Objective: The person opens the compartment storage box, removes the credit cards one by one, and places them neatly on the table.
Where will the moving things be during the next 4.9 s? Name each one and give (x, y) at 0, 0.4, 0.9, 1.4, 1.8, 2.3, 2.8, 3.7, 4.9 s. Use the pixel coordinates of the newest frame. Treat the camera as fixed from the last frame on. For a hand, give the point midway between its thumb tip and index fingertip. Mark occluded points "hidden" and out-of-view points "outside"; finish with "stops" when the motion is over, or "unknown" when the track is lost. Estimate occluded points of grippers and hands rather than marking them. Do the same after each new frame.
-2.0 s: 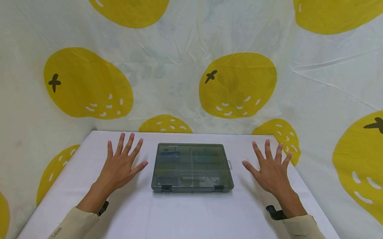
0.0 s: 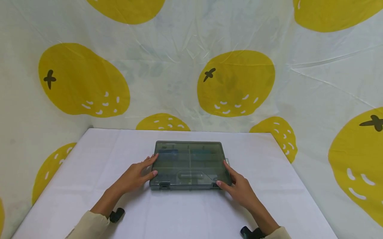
right hand: (224, 171) (224, 173) (225, 177) (226, 177) (228, 177) (220, 172) (192, 172) (168, 175) (168, 175)

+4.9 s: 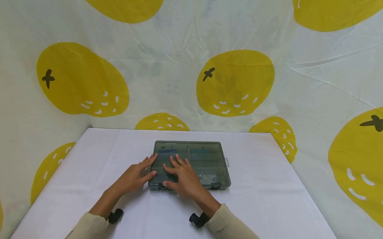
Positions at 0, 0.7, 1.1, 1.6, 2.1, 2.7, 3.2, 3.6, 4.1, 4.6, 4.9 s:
right hand: (167, 175) (166, 178) (167, 180) (169, 180) (195, 181) (206, 182) (209, 176) (215, 165) (224, 148) (228, 134) (230, 128)

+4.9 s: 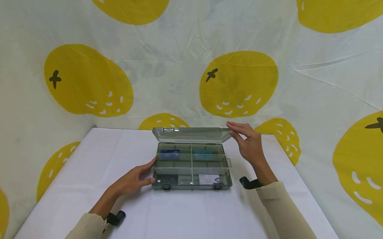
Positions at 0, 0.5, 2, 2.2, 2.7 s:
right hand: (233, 129) (236, 119) (231, 116) (230, 118) (228, 125)

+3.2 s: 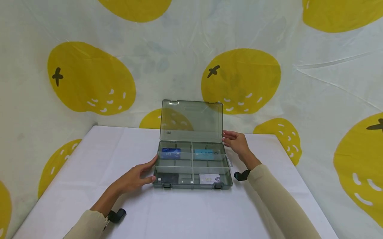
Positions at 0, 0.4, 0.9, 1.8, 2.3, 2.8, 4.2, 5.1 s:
teal credit card: (204, 154) (204, 154) (204, 154) (202, 154) (202, 151) (202, 150) (230, 142) (239, 146)
right hand: (227, 135) (226, 135) (211, 141) (206, 142) (209, 143) (208, 146) (242, 139) (251, 142)

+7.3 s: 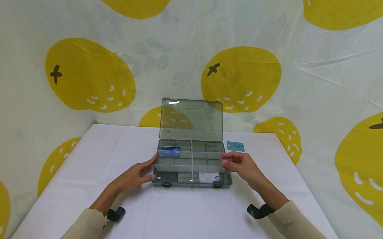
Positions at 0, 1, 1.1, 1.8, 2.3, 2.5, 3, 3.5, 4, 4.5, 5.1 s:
white credit card: (209, 177) (204, 178) (203, 177) (202, 175) (202, 175) (202, 175) (211, 165) (228, 153) (239, 149) (238, 156) (238, 158)
right hand: (226, 160) (211, 168) (211, 168) (213, 167) (209, 172) (210, 173) (224, 162) (242, 151) (252, 148) (250, 153) (253, 154)

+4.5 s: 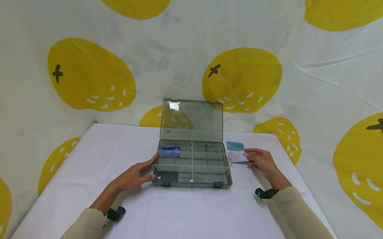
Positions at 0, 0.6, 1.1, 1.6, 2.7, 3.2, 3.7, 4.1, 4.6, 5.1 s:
right hand: (250, 153) (253, 154) (238, 147) (215, 148) (184, 142) (176, 142) (172, 142) (171, 142) (173, 142) (176, 140)

